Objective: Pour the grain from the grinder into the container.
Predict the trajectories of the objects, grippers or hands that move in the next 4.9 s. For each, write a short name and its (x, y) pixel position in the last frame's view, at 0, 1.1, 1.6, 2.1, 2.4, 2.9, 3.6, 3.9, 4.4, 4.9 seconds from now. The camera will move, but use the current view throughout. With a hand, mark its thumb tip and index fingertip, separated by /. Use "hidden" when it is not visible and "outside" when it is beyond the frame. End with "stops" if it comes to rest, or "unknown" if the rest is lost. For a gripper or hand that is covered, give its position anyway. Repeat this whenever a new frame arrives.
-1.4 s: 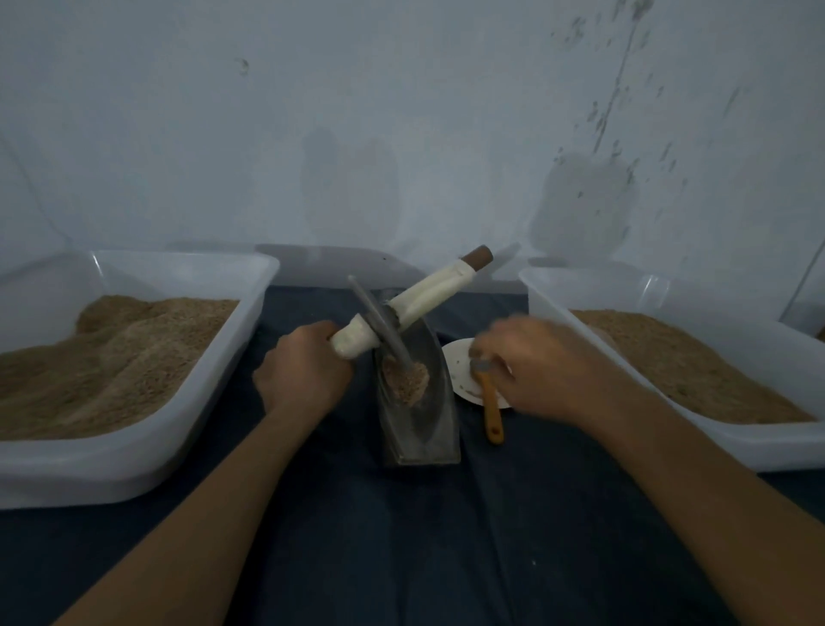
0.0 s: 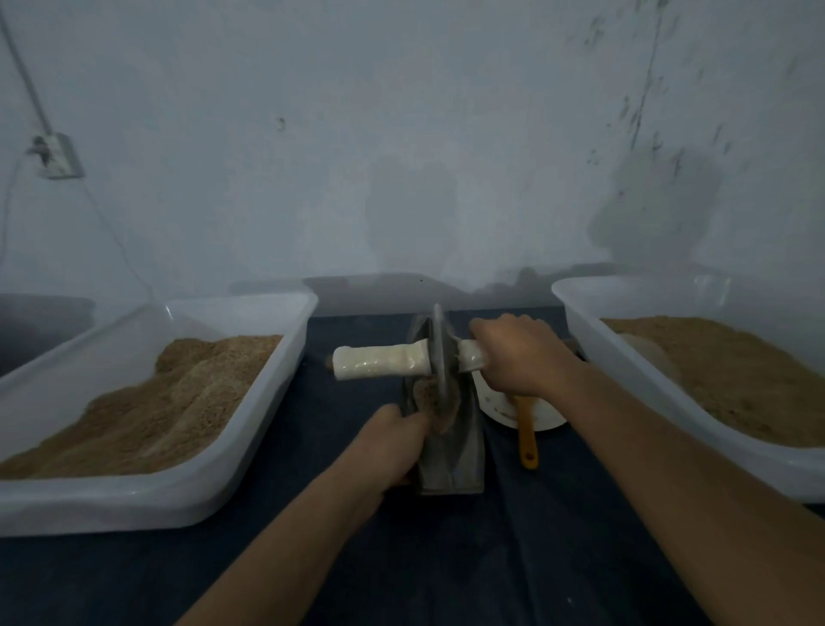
boat-shaped metal grinder trough: (447, 423) (339, 363) (184, 325) (173, 348) (167, 357) (161, 324) (169, 326) (164, 339) (205, 309) (349, 355)
metal grinding wheel with white-wrapped handle: (441, 358) (357, 258) (219, 244) (193, 274) (213, 276) (223, 278) (226, 282) (225, 259) (275, 234) (385, 282)
left hand: (437, 424)/(441, 431) (320, 384)/(342, 361) (160, 352)/(204, 302) (162, 341)/(160, 286) (145, 349)/(161, 289) (148, 332)/(163, 276) (150, 329)/(171, 275) (137, 338)/(163, 286) (166, 342)/(217, 311) (327, 382)/(337, 364)
right hand: (492, 360)/(489, 352) (401, 292)/(401, 281) (279, 281)/(275, 272) (244, 317)/(239, 302) (255, 323)/(254, 309) (258, 321)/(255, 300) (256, 325)/(257, 303) (259, 315)/(260, 300) (327, 280)/(321, 268) (429, 314)/(427, 283)

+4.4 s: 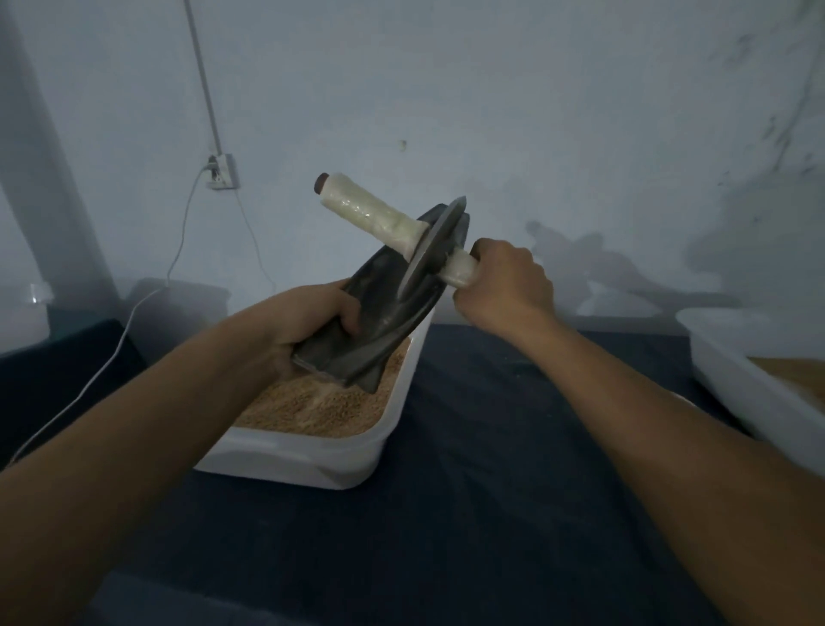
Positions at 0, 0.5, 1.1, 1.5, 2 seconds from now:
boat-shaped metal grinder trough: (382, 310) (499, 361) (538, 422) (543, 435) (547, 438)
metal grinding wheel with white-wrapped handle: (433, 249) (520, 298) (530, 368) (533, 376) (533, 382)
left hand: (353, 334)/(385, 312) (477, 384)/(487, 369) (525, 437)/(522, 411) (530, 446)/(531, 413) (532, 446)/(529, 439)
right hand: (471, 292)/(470, 281) (561, 332)/(563, 302) (567, 387)/(567, 366) (574, 400)/(571, 375) (577, 395)/(572, 376)

